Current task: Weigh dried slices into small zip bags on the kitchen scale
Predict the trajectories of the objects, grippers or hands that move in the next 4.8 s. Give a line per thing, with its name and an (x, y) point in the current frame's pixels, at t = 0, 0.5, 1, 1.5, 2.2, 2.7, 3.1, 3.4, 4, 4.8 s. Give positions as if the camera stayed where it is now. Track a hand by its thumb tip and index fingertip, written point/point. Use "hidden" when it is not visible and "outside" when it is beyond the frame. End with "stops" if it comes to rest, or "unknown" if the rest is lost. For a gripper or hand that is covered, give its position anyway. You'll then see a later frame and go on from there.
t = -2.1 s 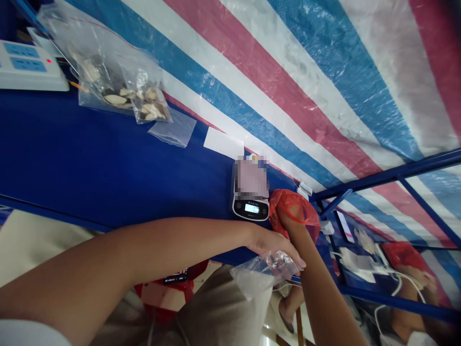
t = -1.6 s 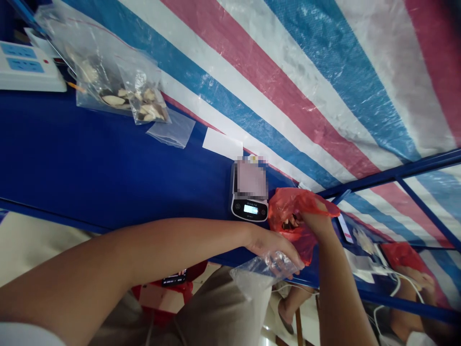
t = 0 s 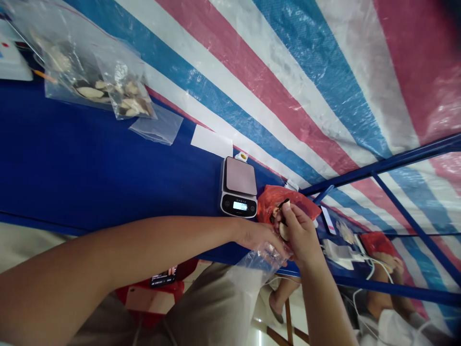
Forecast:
small clear zip bag: (256, 266) (261, 263) (263, 259) (262, 261) (271, 249) (310, 182) (247, 182) (248, 176) (252, 181) (252, 181)
handful of dried slices: (284, 224) (279, 234) (255, 263) (252, 268) (263, 257) (295, 187) (243, 179) (244, 171) stops
left hand: (291, 262)/(293, 258) (291, 255)/(294, 249) (292, 255)/(293, 246) (283, 261)/(297, 250) (293, 252)/(296, 254) (286, 210)/(290, 246) (277, 250)/(282, 254) (280, 246)/(285, 250) (285, 259)/(282, 264) (295, 210)/(294, 218)
right hand: (285, 203)/(281, 217) (289, 208)/(286, 219) (292, 231)/(287, 229) (286, 246)/(275, 243) (298, 240)/(296, 246) (340, 172)/(346, 171) (269, 191)/(274, 192) (268, 183)/(272, 184) (284, 218)/(282, 214) unknown

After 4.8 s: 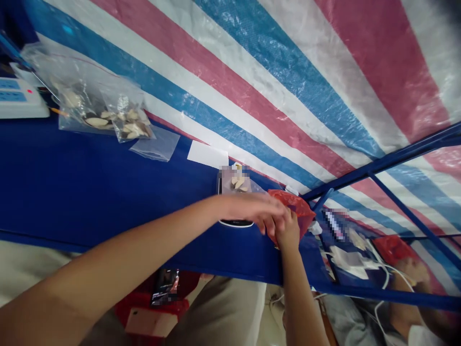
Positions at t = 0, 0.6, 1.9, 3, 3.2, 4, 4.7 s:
small dried slice: hidden (280, 213) (286, 192) (270, 211) (262, 205) (250, 192) (250, 192)
left hand: (283, 215)/(283, 224) (207, 167)/(209, 166) (204, 165)/(206, 164) (207, 165)/(207, 165) (207, 165)/(207, 165) (208, 163)/(206, 163) (204, 167)/(190, 171)

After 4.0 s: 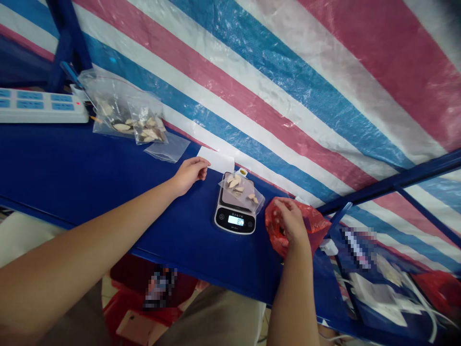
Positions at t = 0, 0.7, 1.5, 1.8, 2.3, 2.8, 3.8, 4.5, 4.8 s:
narrow dried slice: hidden hidden (286, 243) (286, 186) (293, 192) (289, 194) (286, 194) (277, 197) (276, 197)
left hand: (210, 165)/(208, 165) (206, 169)/(192, 172) (206, 171)/(193, 172) (206, 169)/(194, 171) (208, 169)/(193, 171) (208, 169)/(194, 171) (210, 175)/(216, 166) stops
right hand: (274, 201)/(278, 203) (289, 263)/(295, 272) (284, 249)/(283, 246) (286, 184)/(288, 186) (297, 184)/(289, 192) (296, 181)/(288, 194) (287, 183)/(283, 194) (277, 188)/(277, 189) (274, 197)/(278, 188)

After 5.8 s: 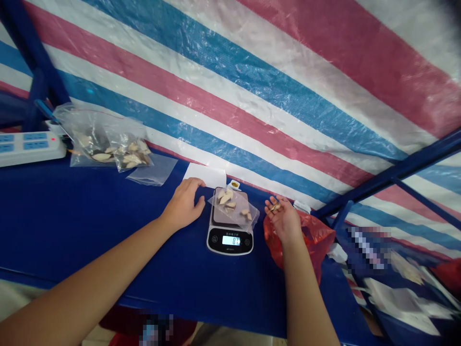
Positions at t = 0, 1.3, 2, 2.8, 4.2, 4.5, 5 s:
narrow dried slice: (276, 207) (276, 206) (273, 205) (272, 206) hidden hidden (267, 213)
left hand: (201, 196)/(204, 187) (202, 195)/(204, 186) (202, 195)/(205, 187) (203, 196)/(207, 191) (215, 200)/(222, 195) (208, 192)/(211, 189) (200, 185)/(202, 183)
right hand: (279, 200)/(279, 198) (276, 208)/(282, 201) (274, 201)/(279, 200) (272, 203)/(275, 201) (255, 216)/(247, 212) (262, 218)/(258, 220) (265, 215)/(262, 210)

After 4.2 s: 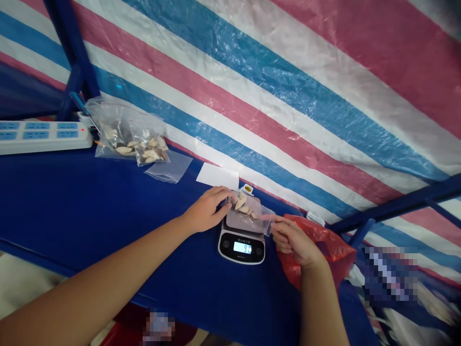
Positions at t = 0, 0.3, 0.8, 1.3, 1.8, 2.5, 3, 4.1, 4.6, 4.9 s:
left hand: (231, 203)/(237, 200) (223, 194)/(226, 191) (216, 187)/(217, 185) (215, 189)/(217, 186) (214, 190)/(217, 187) (214, 191)/(217, 188) (214, 190)/(217, 187) (226, 199)/(228, 195) (245, 221)/(257, 215) (244, 222)/(256, 215)
right hand: (270, 225)/(261, 220) (278, 228)/(272, 229) (280, 225)/(275, 218) (282, 220)/(284, 213) (281, 218)/(279, 213) (282, 213)/(286, 213) (283, 217)/(286, 212) (289, 227)/(283, 222) (273, 226)/(267, 222) (255, 221)/(254, 216)

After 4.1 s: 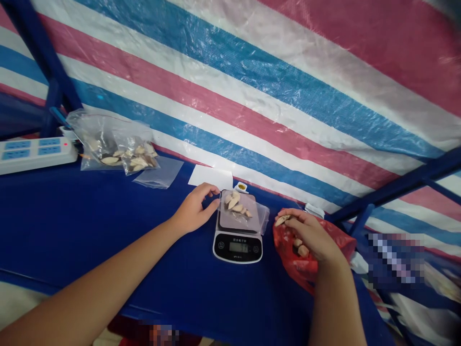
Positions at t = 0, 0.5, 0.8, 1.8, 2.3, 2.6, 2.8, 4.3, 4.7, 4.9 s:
narrow dried slice: (282, 220) hidden hidden (296, 238) (292, 227) (284, 221) (280, 223) (247, 218) stops
left hand: (217, 200)/(219, 195) (238, 220)/(250, 213) (237, 221)/(249, 213) (232, 216)/(243, 210) (208, 185)/(207, 185) stops
right hand: (283, 222)/(278, 217) (267, 223)/(261, 219) (250, 219)/(248, 214) (295, 230)/(293, 238) (290, 227)/(287, 223) (281, 222)/(281, 214) (277, 224)/(279, 220) (279, 209)/(277, 212) (278, 208)/(277, 216) (276, 209)/(280, 225)

